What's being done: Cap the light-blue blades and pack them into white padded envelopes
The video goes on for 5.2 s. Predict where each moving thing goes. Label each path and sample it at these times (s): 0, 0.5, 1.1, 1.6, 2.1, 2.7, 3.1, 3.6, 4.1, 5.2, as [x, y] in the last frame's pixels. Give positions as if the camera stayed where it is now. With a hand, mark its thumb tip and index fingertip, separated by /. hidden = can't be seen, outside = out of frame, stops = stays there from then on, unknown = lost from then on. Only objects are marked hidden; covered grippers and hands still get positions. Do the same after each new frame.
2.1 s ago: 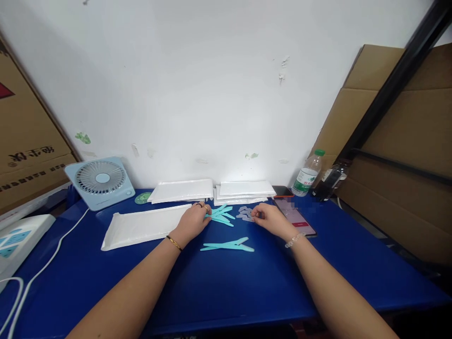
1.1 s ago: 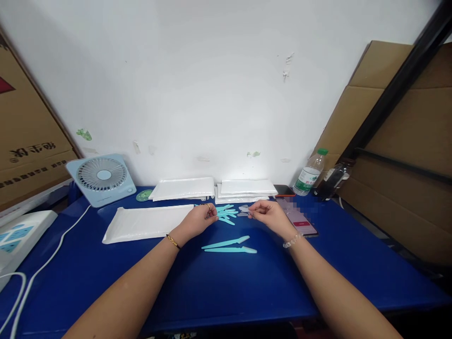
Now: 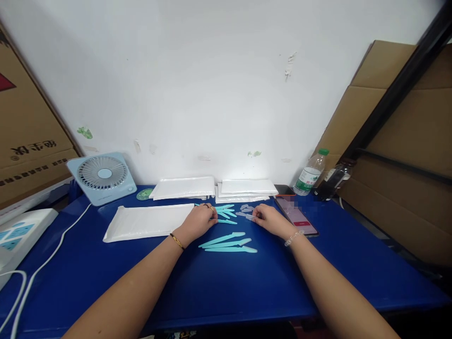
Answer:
light-blue blade: [224, 221] [229, 215] [227, 235] [227, 235] [227, 235] [227, 235] hidden hidden hidden hidden
light-blue blade: hidden hidden hidden [219, 214] [228, 218] [239, 235] [239, 235] [239, 235] [239, 235] hidden
light-blue blade: hidden hidden hidden hidden hidden [222, 211] [225, 212] [233, 208] [233, 209] [231, 229]
clear plastic blade cap: hidden hidden hidden hidden hidden hidden [241, 212] [248, 204] [247, 205] hidden
left hand: [217, 220]/[215, 222] [219, 217]/[217, 219] [224, 227]/[222, 223] [213, 216]/[212, 217] [218, 218]/[216, 220] [217, 213]/[220, 207] [219, 216]/[217, 214] [226, 212]/[225, 213] [226, 213]/[224, 214] [221, 216]/[220, 219]
right hand: [255, 219]/[254, 219] [248, 214]/[248, 217] [248, 223]/[245, 224] [251, 221]/[252, 221] [246, 220]/[247, 222] [245, 216]/[242, 215] [245, 214]/[245, 217] [252, 206]/[251, 203] [253, 206]/[252, 204] [248, 215]/[247, 217]

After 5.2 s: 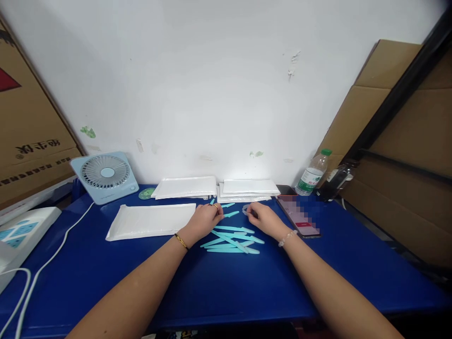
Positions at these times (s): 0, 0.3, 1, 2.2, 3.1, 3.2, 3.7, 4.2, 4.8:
light-blue blade: [230, 215] [233, 212] [235, 211] [225, 223] [225, 223] [225, 223] [225, 223] [225, 223] hidden
light-blue blade: hidden hidden hidden [220, 208] [231, 212] [234, 212] [236, 228] [236, 228] hidden
light-blue blade: hidden hidden hidden hidden [229, 206] [229, 206] [224, 209] [226, 209] [228, 220]
left hand: [223, 216]/[222, 218] [226, 210]/[225, 216] [227, 210]/[224, 218] [210, 209]/[211, 212] [225, 212]/[224, 218] [226, 213]/[225, 218] [216, 213]/[216, 210] [213, 210]/[213, 215] [225, 228]/[223, 213]
right hand: [250, 215]/[250, 217] [253, 206]/[252, 204] [253, 208]/[251, 208] [252, 210]/[251, 211] [251, 205]/[248, 206] [247, 209]/[244, 210] [251, 212]/[246, 210] [251, 209]/[250, 211] [246, 218]/[243, 218]

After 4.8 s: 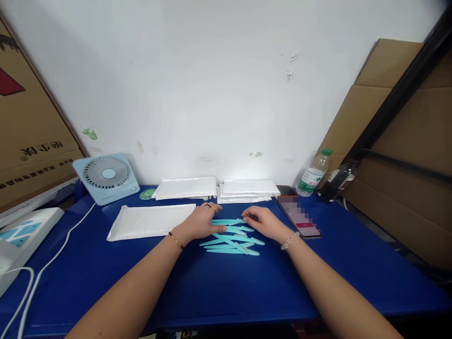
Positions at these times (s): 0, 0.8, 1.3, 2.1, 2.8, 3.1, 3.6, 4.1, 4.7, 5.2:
white padded envelope: [152, 221] [152, 221] [152, 221] [152, 221] [152, 221] [152, 221] [152, 223] [214, 223] [223, 234] [209, 231]
bunch of light-blue blades: [232, 239] [231, 233] [234, 233] [233, 230] [232, 217] [233, 219] [238, 214] [253, 205] [253, 207] [249, 214]
left hand: [225, 228]/[223, 213] [227, 238]/[229, 232] [228, 238]/[230, 235] [231, 251]/[231, 232] [196, 187]/[208, 187] [207, 196]/[223, 192] [167, 222]/[170, 210] [204, 217]/[190, 186] [224, 270]/[244, 227] [228, 249]/[229, 211]
right hand: [246, 219]/[242, 219] [244, 238]/[239, 231] [242, 231]/[239, 228] [242, 231]/[239, 222] [245, 223]/[244, 220] [240, 223]/[243, 222] [243, 219]/[247, 219] [255, 211]/[258, 211] [254, 212]/[258, 213] [254, 219]/[256, 218]

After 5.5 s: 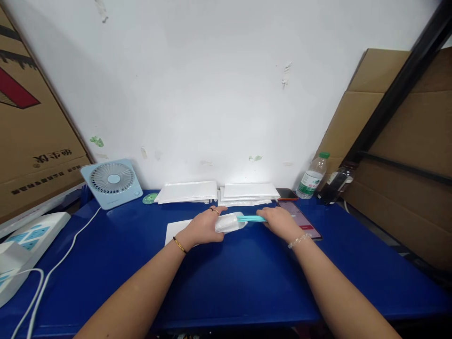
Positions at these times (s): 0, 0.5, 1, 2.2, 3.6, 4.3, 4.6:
white padded envelope: [206, 230] [207, 235] [208, 234] [209, 235] [219, 228] [214, 226] [216, 221]
bunch of light-blue blades: [251, 219] [245, 230] [249, 231] hidden hidden hidden hidden
left hand: [222, 236]/[228, 209] [228, 247]/[234, 214] [231, 251]/[233, 214] [230, 255]/[235, 214] [244, 245]/[240, 248] [240, 253]/[235, 239] [237, 240]/[242, 238]
right hand: [266, 220]/[262, 219] [247, 231]/[236, 222] [260, 201]/[249, 203] [249, 223]/[240, 218] [263, 240]/[260, 239] [240, 231]/[246, 226] [244, 224]/[248, 221]

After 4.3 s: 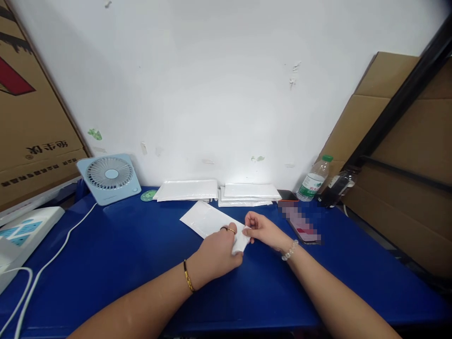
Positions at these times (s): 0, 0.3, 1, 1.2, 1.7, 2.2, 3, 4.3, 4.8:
white padded envelope: [215, 226] [218, 221] [245, 186] [250, 189] stops
white padded envelope: [187, 189] [187, 189] [187, 189] [187, 189] [185, 190] [204, 201] [194, 198] [160, 219] [160, 219]
bunch of light-blue blades: hidden hidden hidden hidden hidden hidden [230, 234] [244, 249] [244, 249]
left hand: [241, 255]/[236, 240] [239, 242]/[244, 239] [210, 199]/[201, 175] [209, 202]/[197, 188] [198, 200]/[196, 200] [200, 193]/[199, 194] [201, 193]/[203, 183] [219, 229]/[217, 229] [223, 220]/[221, 229]
right hand: [241, 232]/[247, 227] [246, 225]/[250, 222] [273, 196]/[273, 198] [272, 190]/[274, 195] [215, 199]/[210, 191] [227, 214]/[222, 212] [224, 243]/[220, 212] [239, 229]/[238, 226] [240, 224]/[239, 225]

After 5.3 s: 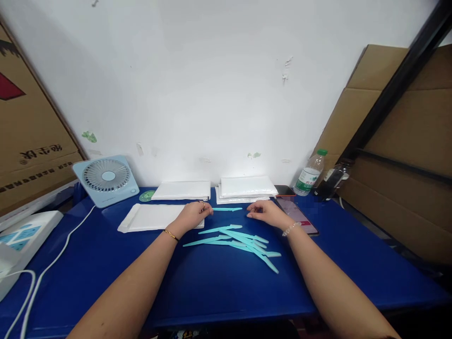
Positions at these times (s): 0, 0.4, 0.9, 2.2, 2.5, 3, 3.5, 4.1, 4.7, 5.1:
light-blue blade: [220, 229] [226, 229] [222, 211] [224, 209] [224, 209] hidden hidden hidden hidden hidden
light-blue blade: hidden hidden hidden [243, 240] [235, 228] [232, 214] [232, 214] hidden hidden hidden
light-blue blade: hidden hidden hidden hidden hidden [254, 255] [255, 255] [234, 215] [225, 212] [222, 211]
left hand: [212, 211]/[213, 216] [221, 229]/[218, 227] [215, 211]/[214, 212] [228, 225]/[225, 225] [228, 227]/[225, 232] [225, 216]/[221, 220] [226, 222]/[227, 217] [219, 210]/[213, 220] [211, 206]/[207, 215] [217, 213]/[215, 211]
right hand: [248, 215]/[248, 213] [236, 228]/[237, 227] [251, 216]/[254, 215] [261, 246]/[261, 241] [251, 230]/[251, 230] [247, 218]/[248, 218] [245, 242]/[249, 237] [246, 224]/[251, 228] [249, 215]/[252, 222] [250, 236]/[252, 232]

